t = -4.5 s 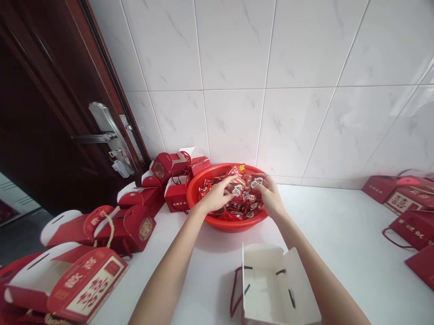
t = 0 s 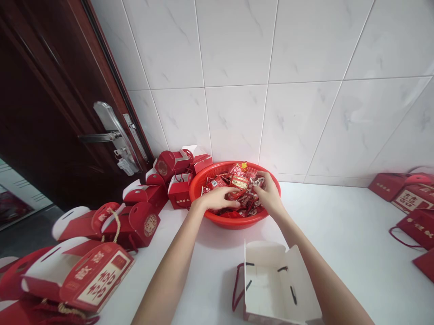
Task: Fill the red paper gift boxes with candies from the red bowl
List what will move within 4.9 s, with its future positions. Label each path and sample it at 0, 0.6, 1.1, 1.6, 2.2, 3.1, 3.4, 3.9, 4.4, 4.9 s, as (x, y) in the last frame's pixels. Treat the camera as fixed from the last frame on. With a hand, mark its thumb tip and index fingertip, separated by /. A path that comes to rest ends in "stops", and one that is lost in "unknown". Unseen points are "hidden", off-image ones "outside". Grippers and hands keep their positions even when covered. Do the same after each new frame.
bunch of red and gold wrapped candies: (258, 182) (261, 181) (272, 178) (275, 179) (273, 179) stops
left hand: (238, 204)/(240, 194) (208, 181)/(213, 179) (227, 204)/(234, 206) (234, 204)/(236, 193) (229, 205)/(227, 205) (231, 171)/(231, 181) (238, 179)/(230, 189) (245, 208)/(254, 196) (233, 182)/(237, 184) (252, 213)/(258, 205)
right hand: (255, 186)/(255, 173) (258, 186)/(257, 172) (266, 180)/(273, 168) (270, 180)/(278, 170) (267, 179)/(274, 169) stops

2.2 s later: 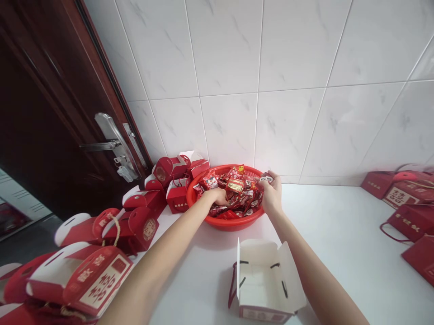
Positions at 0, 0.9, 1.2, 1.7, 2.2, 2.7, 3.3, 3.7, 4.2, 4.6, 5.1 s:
left hand: (226, 208)/(224, 208) (226, 175)/(226, 184) (234, 182)/(226, 192) (241, 210)/(250, 198) (229, 185)/(233, 187) (247, 214)/(253, 206) (232, 184)/(233, 180) (248, 213)/(255, 203) (253, 209)/(252, 205) (247, 190)/(244, 194) (232, 179)/(232, 174)

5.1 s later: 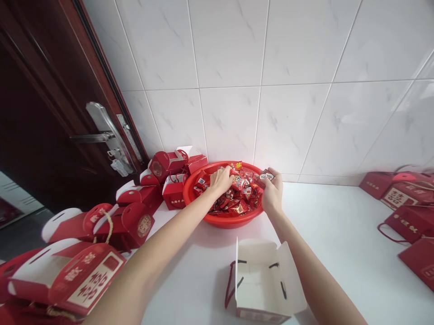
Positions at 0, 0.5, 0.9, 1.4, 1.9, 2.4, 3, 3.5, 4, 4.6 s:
bunch of red and gold wrapped candies: (266, 177) (266, 177) (264, 177) (263, 177) (263, 177) (263, 177) (261, 177) (255, 180) (248, 179) (254, 182)
left hand: (231, 175)/(231, 171) (243, 211)/(250, 208) (240, 212)/(248, 211) (239, 207)/(244, 201) (240, 183)/(240, 174) (235, 178)/(237, 172) (235, 201)/(233, 197) (238, 176)/(238, 172) (244, 175)/(238, 172) (237, 186)/(241, 180)
right hand: (262, 178)/(268, 169) (262, 179)/(267, 169) (261, 179)/(266, 169) (259, 179)/(266, 168) (259, 179)/(265, 168) (258, 179)/(265, 168) (256, 179)/(261, 169) (251, 178)/(253, 173) (246, 177)/(246, 178) (260, 173)/(259, 171)

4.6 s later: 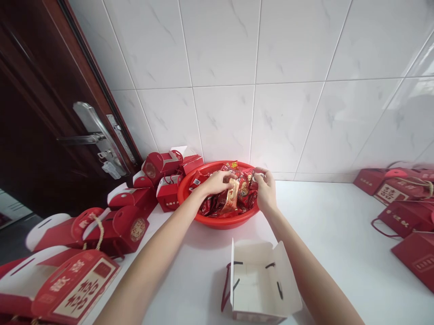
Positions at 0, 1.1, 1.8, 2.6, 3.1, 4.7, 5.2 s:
bunch of red and gold wrapped candies: (250, 181) (246, 190) (247, 190) (248, 188) stops
left hand: (233, 186)/(237, 180) (226, 169)/(227, 168) (233, 192)/(236, 189) (244, 175)/(238, 176) (241, 170)/(237, 170) (228, 211)/(237, 214) (232, 213)/(240, 213)

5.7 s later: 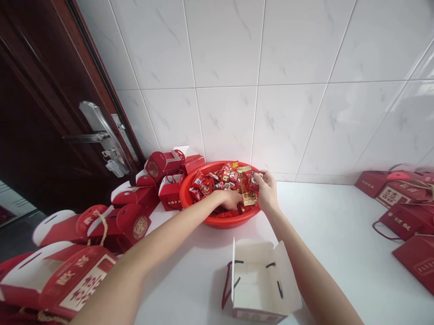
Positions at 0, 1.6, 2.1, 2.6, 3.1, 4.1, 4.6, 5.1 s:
open red gift box with white interior: (262, 282) (262, 282) (262, 282) (262, 282) (262, 282) (262, 282) (262, 282) (262, 297)
bunch of red and gold wrapped candies: (249, 185) (249, 182) (248, 176) (245, 175) (246, 174) (265, 214) (262, 268) (259, 289)
left hand: (234, 213)/(241, 212) (247, 182)/(235, 187) (244, 173)/(244, 173) (235, 182)/(237, 173) (233, 183)/(230, 174) (212, 178)/(208, 179) (245, 246)/(248, 252) (223, 270)/(233, 267)
right hand: (254, 172)/(255, 174) (256, 171)/(258, 172) (258, 169)/(261, 172) (251, 169)/(254, 172) (256, 165)/(255, 165) (260, 202)/(259, 201) (258, 258)/(255, 272) (249, 276)/(239, 280)

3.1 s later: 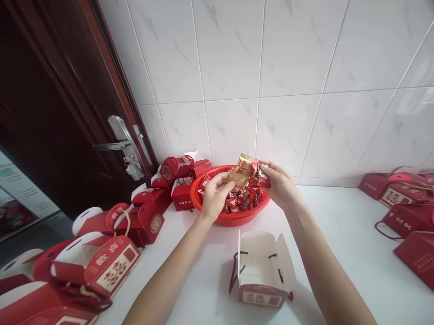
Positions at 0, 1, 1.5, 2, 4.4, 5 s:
open red gift box with white interior: (262, 271) (262, 271) (262, 271) (265, 283) (263, 275) (261, 273)
bunch of red and gold wrapped candies: (249, 173) (264, 199) (263, 245) (262, 268) (260, 278) (260, 278)
left hand: (238, 182)/(235, 175) (220, 177)/(216, 179) (248, 233)/(252, 239) (230, 256)/(239, 253) (227, 265)/(249, 252) (220, 192)/(221, 192)
right hand: (257, 165)/(257, 166) (259, 193)/(259, 194) (259, 243)/(257, 253) (252, 261)/(244, 264) (270, 240)/(274, 242) (259, 226)/(262, 222)

